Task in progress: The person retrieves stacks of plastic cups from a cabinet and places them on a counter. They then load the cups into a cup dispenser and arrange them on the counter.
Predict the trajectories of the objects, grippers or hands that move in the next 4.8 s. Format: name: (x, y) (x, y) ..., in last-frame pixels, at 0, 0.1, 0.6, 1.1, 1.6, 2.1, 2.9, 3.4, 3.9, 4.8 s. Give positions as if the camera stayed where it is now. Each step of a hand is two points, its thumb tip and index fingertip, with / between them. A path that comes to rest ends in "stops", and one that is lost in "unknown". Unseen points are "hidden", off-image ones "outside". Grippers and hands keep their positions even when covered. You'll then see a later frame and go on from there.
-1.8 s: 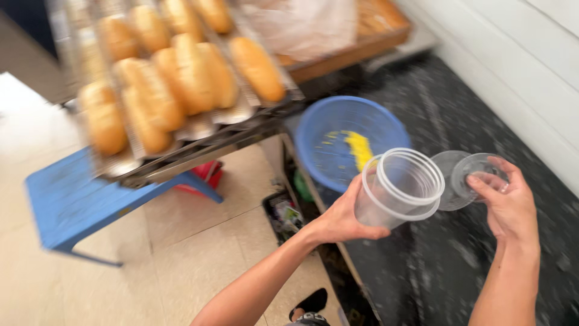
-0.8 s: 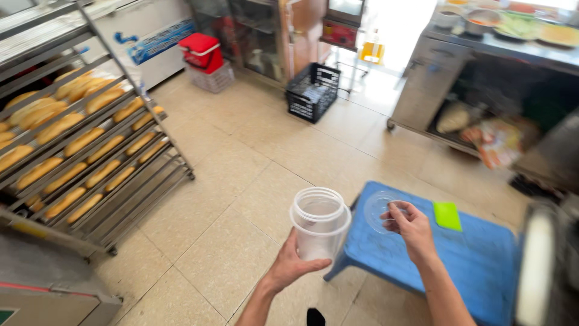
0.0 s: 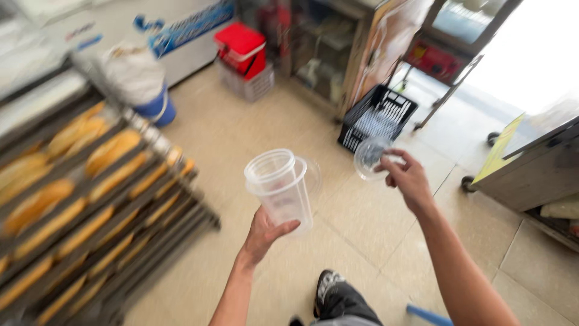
stack of clear plastic cups: (276, 184) (284, 142) (294, 31) outside outside outside outside outside outside outside
wide clear plastic cup: (284, 201) (291, 161) (297, 44) outside outside outside outside outside outside outside
clear plastic lid: (373, 158) (370, 133) (346, 31) outside outside outside outside outside outside hidden
wide clear plastic lid: (303, 179) (311, 141) (316, 36) outside outside outside outside outside outside outside
left hand: (297, 223)/(294, 195) (302, 180)/(301, 161) (302, 53)/(304, 48) outside outside outside outside outside outside outside
right hand: (384, 159)/(384, 151) (381, 136)/(382, 128) (358, 33)/(362, 27) outside outside outside outside outside outside outside

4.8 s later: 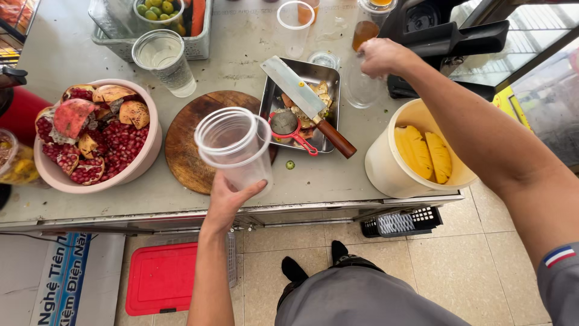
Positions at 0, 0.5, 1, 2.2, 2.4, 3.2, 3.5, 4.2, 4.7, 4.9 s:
stack of clear plastic cups: (232, 145) (342, 106) outside hidden hidden hidden hidden hidden hidden hidden
wide clear plastic cup: (244, 166) (331, 129) (354, 80) hidden hidden hidden hidden hidden hidden hidden
wide clear plastic lid: (364, 83) (367, 96) (371, 109) stops
small clear plastic lid: (323, 62) (323, 62) (323, 62) (323, 62) (323, 62) (317, 60) (333, 59) (452, 14) (421, 18) (418, 17)
left hand: (265, 185)/(246, 154) (341, 158)/(317, 105) (362, 122)/(334, 64) (416, 68)/(401, 44) (345, 106)/(343, 99) (334, 120)/(333, 114) (337, 112)/(336, 107) (384, 93)/(383, 89) (364, 102)/(363, 97) (359, 111)/(358, 105)
right hand: (372, 68)/(359, 56) (372, 98)/(375, 70) outside unknown

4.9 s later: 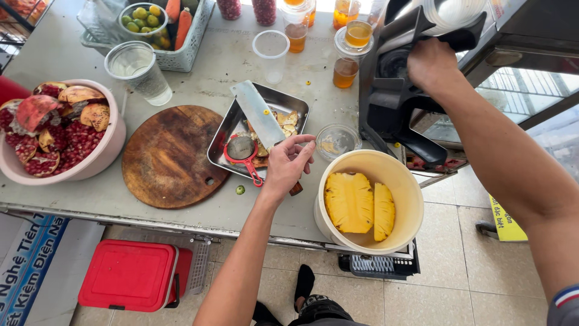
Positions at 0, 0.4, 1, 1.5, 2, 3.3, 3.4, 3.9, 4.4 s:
steel-framed glass cabinet door: hidden (128, 230) (128, 230) (128, 230) (136, 221) (7, 273) (1, 281) (0, 299) outside
red cooler box: (131, 274) (131, 274) (131, 274) (131, 274) (131, 274) (104, 306) (100, 313) outside (84, 319)
left hand: (313, 146)/(316, 140) (239, 178)/(248, 172) outside/(124, 310) (129, 313)/(144, 303) (121, 292)/(130, 283) (147, 269)/(139, 257) (138, 285)/(133, 270) (113, 314)/(100, 297) (176, 269)/(174, 260)
right hand: (418, 63)/(422, 61) (399, 68)/(394, 58) (183, 289)/(179, 274) (214, 252)/(223, 241) (216, 240)/(224, 237) (207, 253)/(211, 247) (208, 255)/(212, 250) (199, 261)/(202, 254) (210, 235)/(218, 224)

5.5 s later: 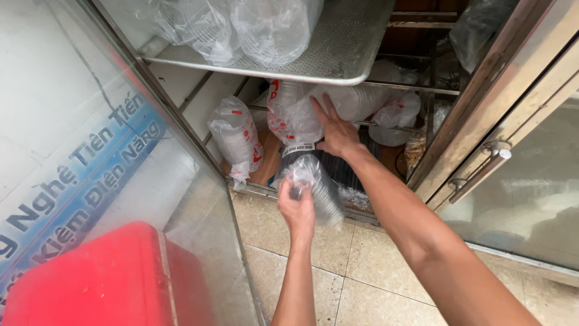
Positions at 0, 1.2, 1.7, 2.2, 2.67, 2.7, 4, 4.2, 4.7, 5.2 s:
steel-framed glass cabinet door: (109, 181) (109, 181) (109, 181) (109, 181) (109, 181) (109, 181) (109, 181) (109, 181) (164, 132) (216, 122)
red-printed sleeve of cups: (297, 113) hidden hidden outside outside outside outside stops

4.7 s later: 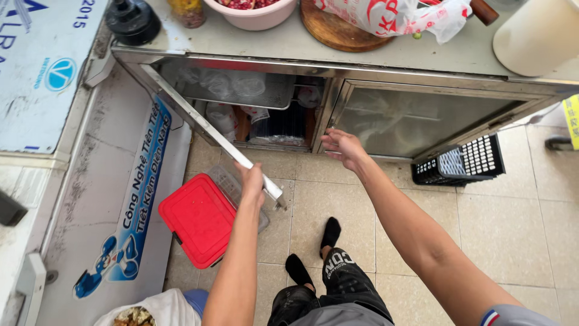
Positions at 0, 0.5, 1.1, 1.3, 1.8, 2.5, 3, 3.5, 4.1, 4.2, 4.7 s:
steel-framed glass cabinet door: (213, 136) (233, 123) (228, 107) stops
steel-framed glass cabinet door: (421, 122) (421, 122) (411, 126) (418, 153) (476, 218) (498, 205) (498, 205) (498, 205) (498, 205) (482, 211) (421, 199)
green-printed sleeve of cups: hidden hidden hidden hidden hidden hidden hidden (477, 112) (455, 212) (473, 224) (383, 184)
left hand: (258, 160)/(236, 157) (294, 109)/(271, 117) (306, 118)/(313, 120) (333, 141)/(339, 144) (402, 159)/(409, 161) (416, 118)/(416, 113) (430, 99)/(433, 97) (428, 122)/(423, 115) (457, 250)/(504, 227) (462, 251)/(502, 216) (392, 208)/(397, 146)
right hand: (333, 134)/(327, 130) (336, 153)/(333, 147) (326, 163)/(330, 158) (328, 192)/(339, 189) (409, 260)/(423, 273) (435, 149)/(437, 147) (490, 69)/(486, 63) (462, 133)/(459, 131) (479, 269)/(465, 263) (490, 273)/(491, 270) (413, 239)/(416, 241)

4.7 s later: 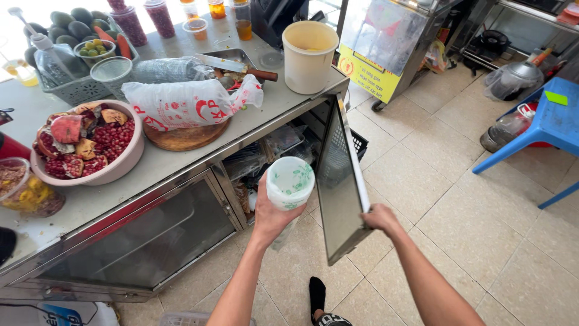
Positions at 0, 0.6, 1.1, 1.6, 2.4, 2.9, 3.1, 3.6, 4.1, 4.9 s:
steel-framed glass cabinet door: (342, 186) (291, 147) (192, 136) stops
green-printed sleeve of cups: (288, 195) (239, 206) (226, 205) (235, 218) (213, 184) (211, 181) (212, 177) (207, 173) (214, 188) (220, 174)
left hand: (307, 205)/(274, 166) (257, 214)/(222, 187) (245, 210)/(204, 190) (256, 225)/(230, 188) (227, 200)/(200, 165) (223, 191)/(182, 166) (208, 170)/(176, 173) (176, 155)/(191, 165) (181, 158)/(191, 174) (180, 167)/(182, 160)
right hand: (362, 215)/(366, 215) (264, 180)/(270, 176) (243, 157)/(241, 157) (251, 220)/(242, 221) (210, 132)/(211, 121) (219, 143)/(217, 149) (218, 144)/(216, 150) (213, 157)/(211, 159) (228, 168)/(223, 154) (252, 123)/(246, 119)

